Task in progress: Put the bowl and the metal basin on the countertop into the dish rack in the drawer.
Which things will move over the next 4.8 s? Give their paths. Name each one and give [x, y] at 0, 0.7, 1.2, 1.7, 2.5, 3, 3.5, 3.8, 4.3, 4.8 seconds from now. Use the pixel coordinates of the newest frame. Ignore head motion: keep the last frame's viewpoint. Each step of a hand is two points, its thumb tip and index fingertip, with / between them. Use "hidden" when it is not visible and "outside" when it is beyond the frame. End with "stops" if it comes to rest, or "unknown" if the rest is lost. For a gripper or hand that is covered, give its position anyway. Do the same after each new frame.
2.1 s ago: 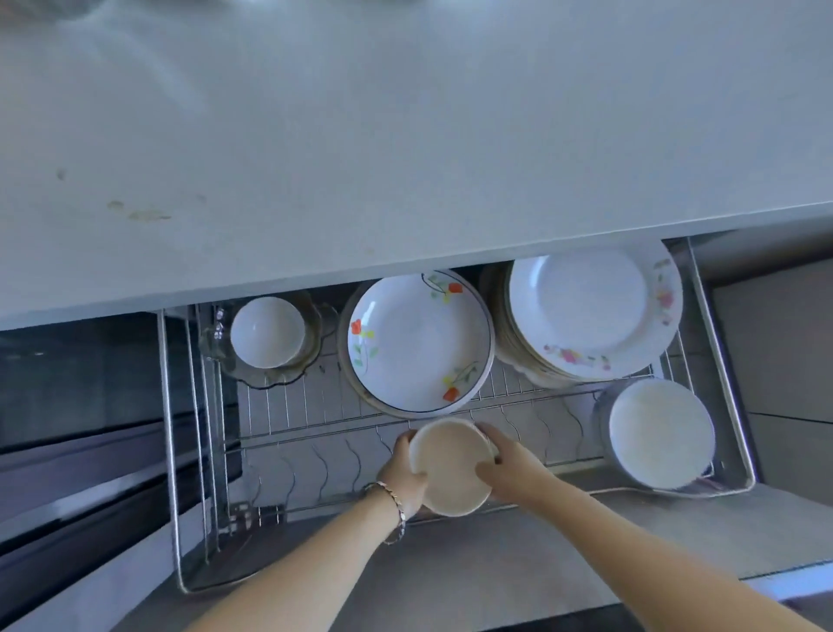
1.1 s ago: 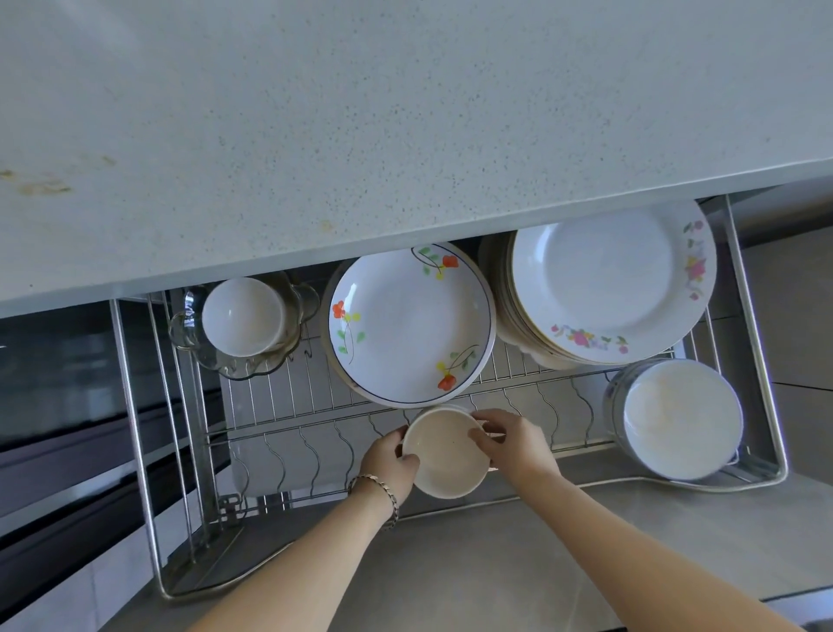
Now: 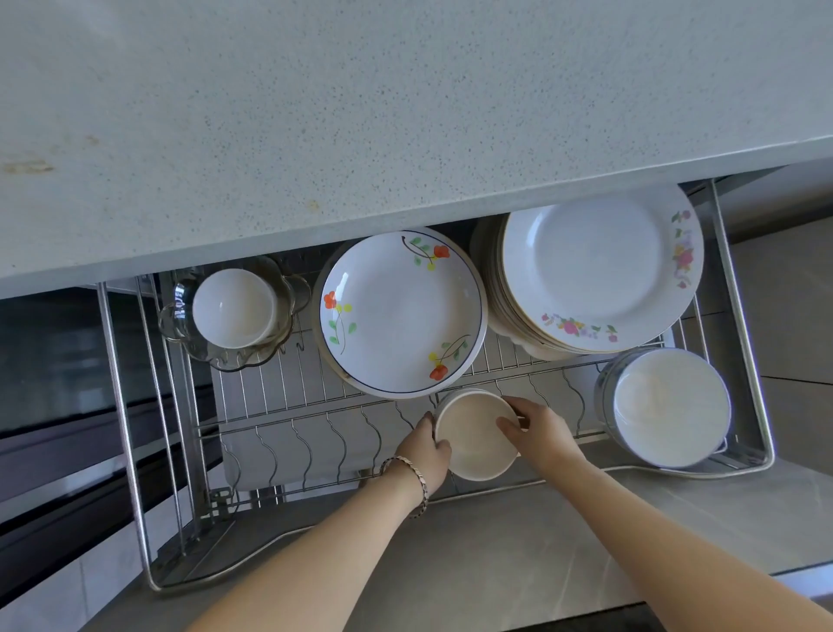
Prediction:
small cream bowl stack: [476, 435] hidden hidden hidden [497, 445] [466, 439] [447, 439] [442, 439] [448, 438] [453, 440]
white bowl stack: outside outside outside [417, 162] [605, 440] [582, 443] [555, 433] [544, 428] [544, 422] [558, 421]
left hand: [442, 437]/[440, 420] outside outside [272, 184]/[283, 98] [465, 440]/[448, 456] [429, 439]/[433, 412] [412, 432]/[412, 407] [410, 435]/[411, 411] [418, 441]/[413, 409] [428, 441]/[409, 428]
right hand: [502, 420]/[498, 399] outside outside [584, 215]/[510, 176] [650, 387]/[597, 361] [608, 383]/[573, 370] [562, 365]/[526, 359] [545, 376]/[519, 357] [582, 409]/[571, 361] [600, 389]/[579, 373]

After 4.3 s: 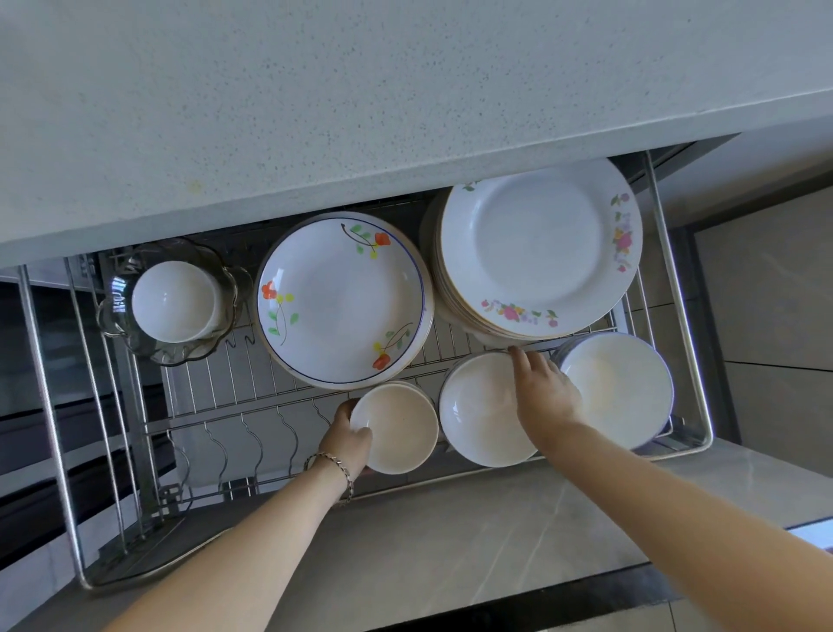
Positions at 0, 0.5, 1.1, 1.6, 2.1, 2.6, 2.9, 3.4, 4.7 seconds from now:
large blue-flowered bowl stack: outside outside outside outside [648, 272] [634, 402] [620, 401] [620, 397] hidden
left hand: [364, 431]/[362, 399] [363, 430]/[349, 418] outside outside [525, 288]/[559, 225] [583, 413]/[572, 390] [569, 410]/[564, 381] [570, 408]/[555, 378] outside
right hand: [527, 394]/[519, 347] [533, 373]/[516, 358] outside outside [816, 285]/[735, 267] [729, 405]/[689, 374] [725, 412]/[688, 368] [698, 355]/[671, 348] outside

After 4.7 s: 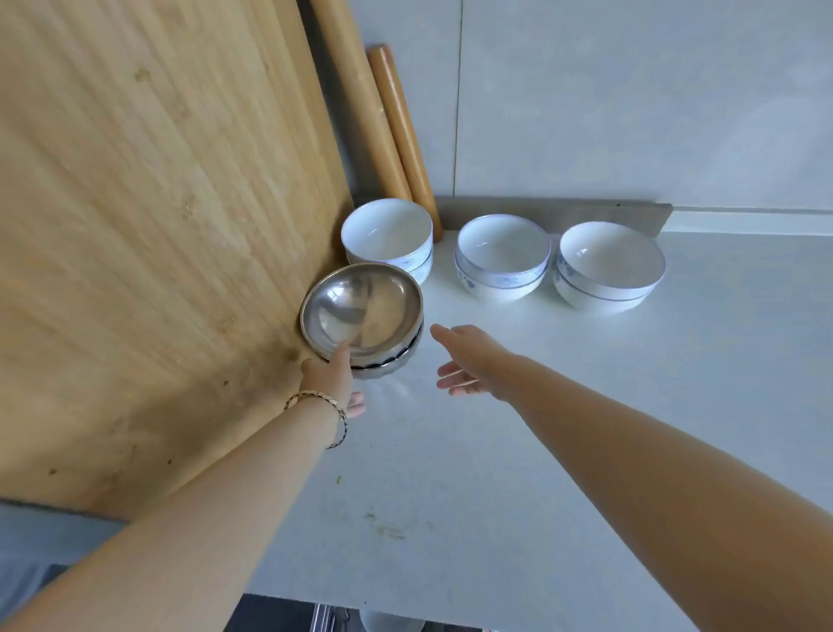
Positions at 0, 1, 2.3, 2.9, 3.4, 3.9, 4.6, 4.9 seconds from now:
stacked metal basins: [363, 318] outside outside outside outside stops
pale blue-patterned bowl stack: [388, 238] [388, 238] [388, 238] [388, 238] [388, 238] [388, 238] [394, 244] [407, 272]
left hand: [346, 347]/[336, 358] outside outside outside outside [414, 416]/[420, 407] [373, 258]/[375, 259] [377, 292]/[378, 280]
right hand: [432, 327]/[442, 341] outside outside outside outside [530, 447]/[517, 439] [410, 249]/[416, 255] [432, 291]/[429, 277]

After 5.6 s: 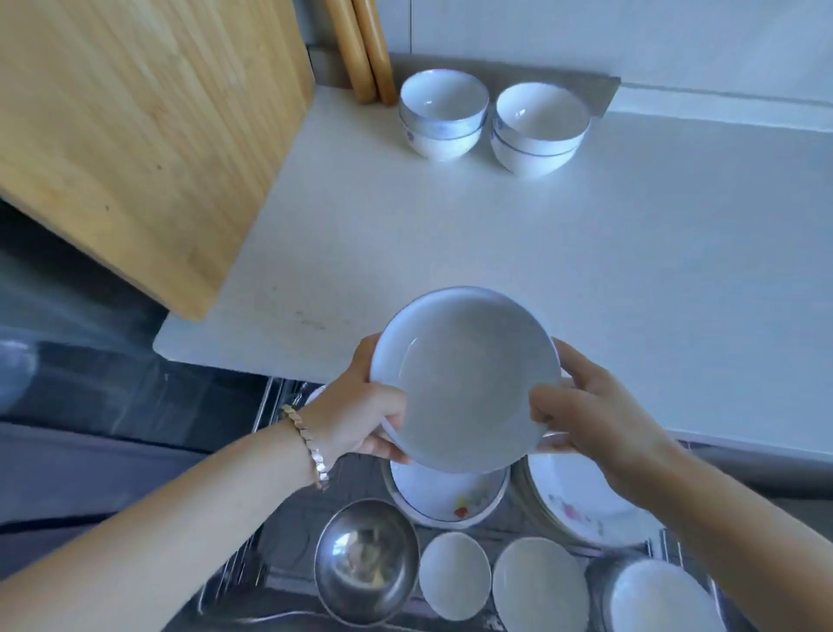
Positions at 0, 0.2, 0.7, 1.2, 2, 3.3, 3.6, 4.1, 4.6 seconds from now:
stacked metal basins: [367, 562] [367, 562] [367, 562] [367, 562] [367, 562] [330, 491] [341, 492] [345, 491] [357, 495]
pale blue-patterned bowl stack: [465, 379] [436, 495] [361, 562] [367, 571] [368, 571] [361, 573] [366, 576] [367, 564] [364, 565]
left hand: [399, 418]/[416, 348] [382, 536]/[394, 458] [299, 569]/[329, 522] [322, 570]/[325, 538] [323, 548]/[336, 507] [315, 554]/[330, 531] [322, 532]/[341, 508] [322, 520]/[336, 501] [323, 536]/[335, 513]
right hand: [527, 417]/[492, 354] [505, 527]/[468, 440] [394, 573]/[391, 523] [408, 563]/[408, 519] [405, 551]/[408, 525] [407, 529]/[403, 506] [405, 532]/[393, 493] [411, 523]/[391, 504] [414, 525]/[397, 506]

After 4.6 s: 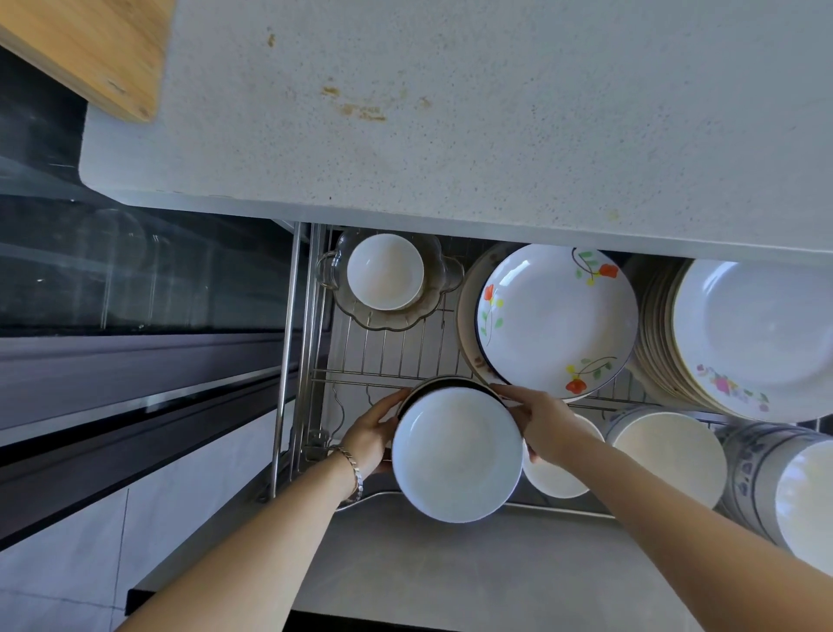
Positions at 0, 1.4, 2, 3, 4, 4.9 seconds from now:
stacked metal basins: [449, 384] [466, 412] stops
left hand: [400, 421]/[408, 394] [408, 390]/[409, 408] outside outside outside [689, 491]/[685, 440]
right hand: [514, 408]/[487, 385] [521, 440]/[514, 406] outside/[805, 12] outside outside outside/[818, 489]

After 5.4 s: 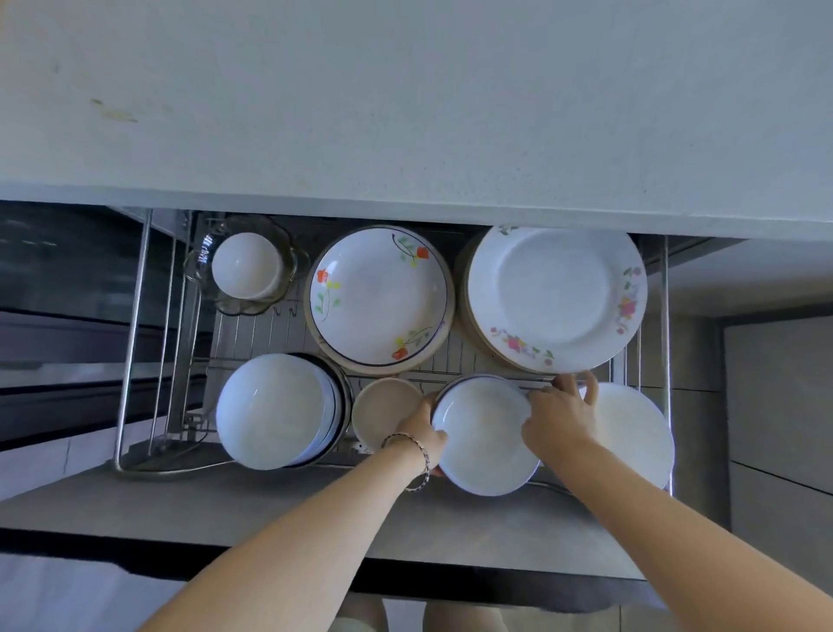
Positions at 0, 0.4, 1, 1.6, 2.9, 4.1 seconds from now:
blue-rimmed bowl stack: [485, 434] [489, 434] [491, 432] [500, 397] hidden hidden
blue-flowered white bowl stack: outside outside outside outside [450, 37] [492, 447]
left hand: [438, 434]/[447, 393] [433, 417]/[445, 370] [444, 400]/[449, 383] [398, 123]/[419, 131] outside [436, 429]/[444, 400]
right hand: [540, 414]/[527, 401] [540, 427]/[544, 422] [543, 441]/[535, 410] [489, 157]/[477, 171] [490, 51]/[473, 35] [540, 474]/[539, 424]

